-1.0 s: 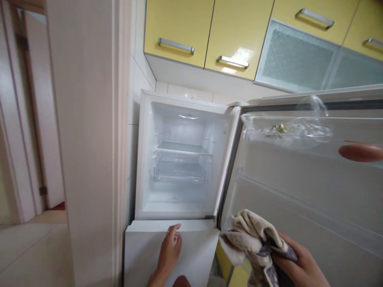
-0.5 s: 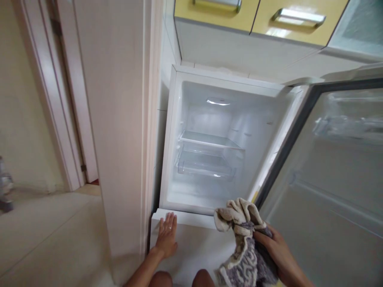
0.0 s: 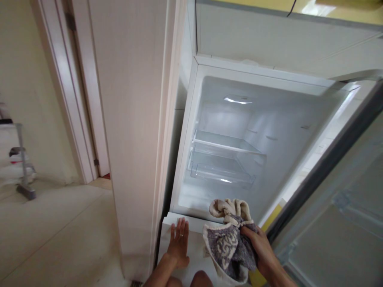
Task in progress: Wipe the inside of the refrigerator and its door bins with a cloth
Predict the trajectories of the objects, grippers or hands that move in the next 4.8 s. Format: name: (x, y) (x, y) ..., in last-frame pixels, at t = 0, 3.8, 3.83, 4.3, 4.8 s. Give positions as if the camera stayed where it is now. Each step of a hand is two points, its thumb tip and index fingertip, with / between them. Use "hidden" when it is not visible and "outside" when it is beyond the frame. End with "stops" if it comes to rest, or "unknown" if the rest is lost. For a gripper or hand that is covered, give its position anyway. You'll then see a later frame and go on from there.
beige and grey patterned cloth: (229, 239) (188, 190) (188, 190) (187, 197) (199, 193)
left hand: (188, 261)/(187, 223) (184, 180)/(177, 180) stops
right hand: (241, 228)/(241, 227) (187, 180)/(189, 178) (187, 180)/(189, 178) (185, 190)/(188, 187) (201, 190)/(201, 186)

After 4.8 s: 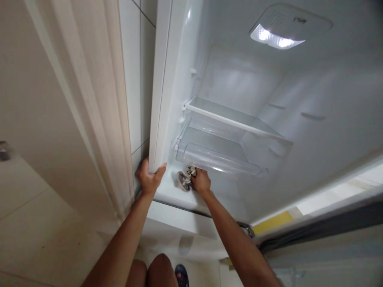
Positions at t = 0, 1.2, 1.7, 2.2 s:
beige and grey patterned cloth: (187, 179) hidden hidden (185, 171)

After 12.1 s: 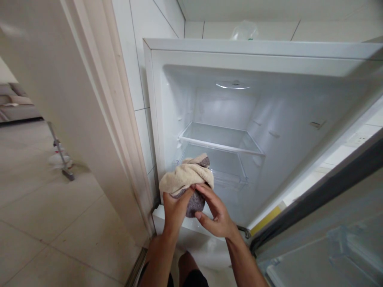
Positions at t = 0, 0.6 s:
beige and grey patterned cloth: (189, 182) (191, 158)
left hand: (193, 185)/(187, 179) (188, 156)/(195, 150)
right hand: (197, 215)/(198, 188) (213, 232)/(208, 223)

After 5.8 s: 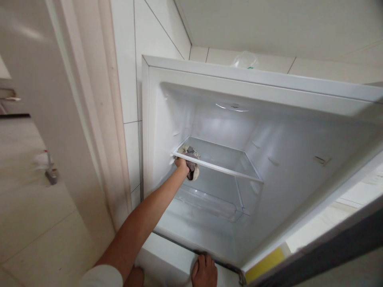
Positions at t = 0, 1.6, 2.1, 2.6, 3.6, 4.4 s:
beige and grey patterned cloth: (190, 162) hidden (239, 176) (205, 177) (174, 186) (234, 159)

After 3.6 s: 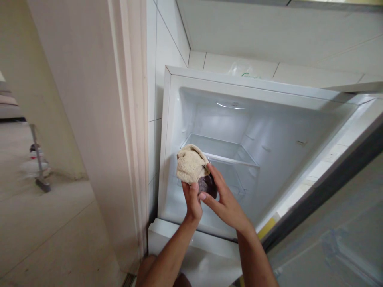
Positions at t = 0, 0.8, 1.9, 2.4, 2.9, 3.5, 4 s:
beige and grey patterned cloth: (195, 170) (237, 148) (194, 118) (201, 120) (242, 124) (214, 128) (192, 134)
left hand: (194, 181)/(190, 168) (169, 153)/(162, 140) (175, 134)/(163, 130) stops
right hand: (200, 194)/(208, 164) (236, 145)/(240, 143) (197, 114)/(199, 110) (204, 114)/(201, 107) (243, 117)/(243, 114) (217, 128)/(218, 122) (194, 136)/(188, 136)

